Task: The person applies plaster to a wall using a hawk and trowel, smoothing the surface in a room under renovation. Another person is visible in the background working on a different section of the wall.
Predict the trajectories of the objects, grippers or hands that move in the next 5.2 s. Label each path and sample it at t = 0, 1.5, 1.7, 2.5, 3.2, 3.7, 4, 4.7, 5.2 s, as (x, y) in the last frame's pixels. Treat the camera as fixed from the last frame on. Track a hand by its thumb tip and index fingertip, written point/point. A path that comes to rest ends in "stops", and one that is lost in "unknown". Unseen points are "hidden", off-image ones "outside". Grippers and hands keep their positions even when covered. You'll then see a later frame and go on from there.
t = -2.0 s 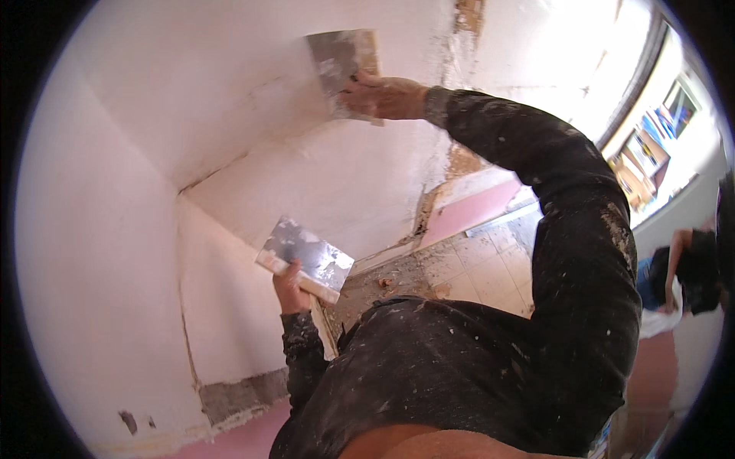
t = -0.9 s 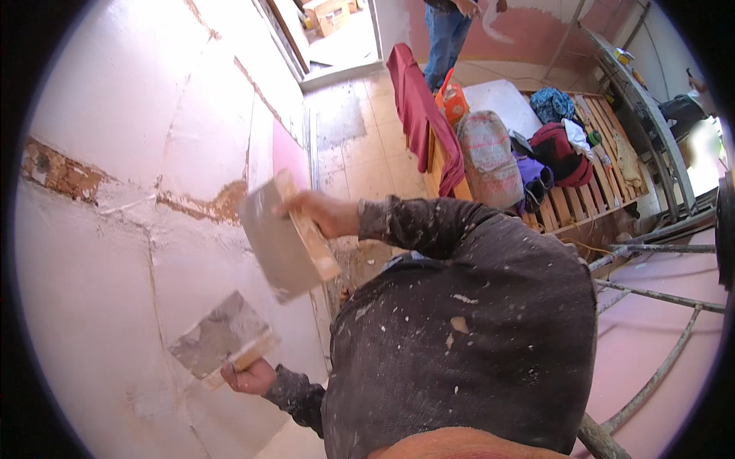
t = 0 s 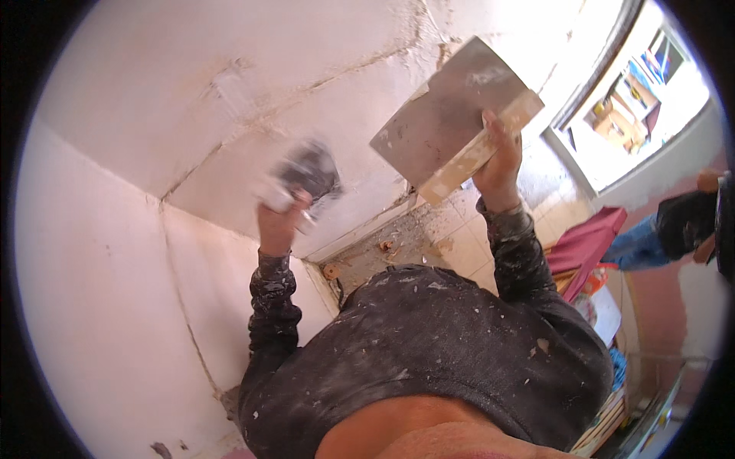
wide grey plastering scraper with wooden grip: (456, 119) (255, 137) (210, 141) (207, 137) (169, 76) (244, 39) (240, 31) (387, 27) (412, 177)
plaster-smeared metal scraper with wooden grip: (303, 180) (259, 243) (270, 256) (275, 272) (281, 277) (291, 274) (296, 262) (308, 276) (345, 232)
left hand: (309, 203)/(304, 185) (254, 251)/(240, 243) (257, 257)/(249, 251) (263, 276)/(256, 267) (275, 280)/(265, 271) (280, 273)/(276, 269) (285, 260)/(283, 255) (297, 277)/(296, 272) (320, 237)/(328, 229)
right hand: (466, 138)/(470, 117) (262, 138)/(261, 126) (226, 136)/(225, 127) (201, 117)/(214, 120) (148, 134)/(151, 93) (267, 41)/(231, 62) (284, 35)/(244, 62) (387, 64)/(357, 51) (417, 206)/(398, 197)

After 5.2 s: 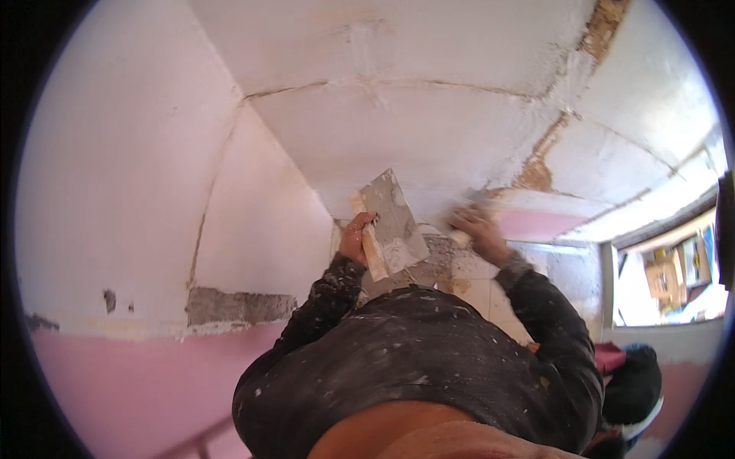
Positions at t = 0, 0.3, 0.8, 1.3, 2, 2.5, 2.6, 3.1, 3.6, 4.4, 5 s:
wide grey plastering scraper with wooden grip: (473, 213) (521, 267) (531, 277) (529, 360) (461, 394) (441, 403) (446, 407) (449, 406) (450, 401) (442, 409) (442, 409)
plaster-smeared metal scraper with wooden grip: (389, 224) (398, 220) (483, 246) (530, 300) (487, 370) (462, 406) (461, 409) (459, 405) (453, 403) (443, 412) (443, 412)
left hand: (366, 215)/(376, 212) (371, 210)/(382, 203) (460, 230)/(476, 235) (518, 272)/(521, 285) (515, 342)/(503, 351) (490, 389)/(487, 393) (482, 399)/(479, 398) (480, 407)/(486, 393) (475, 398)/(481, 393) (448, 276)/(447, 272) (508, 273)/(502, 272)
right hand: (462, 241)/(452, 223) (522, 265)/(520, 262) (518, 290)/(511, 281) (510, 334)/(515, 326) (464, 385)/(465, 379) (448, 393)/(452, 387) (448, 397)/(452, 390) (446, 395)/(447, 390) (437, 401)/(432, 388) (370, 347)/(367, 349) (510, 326)/(508, 327)

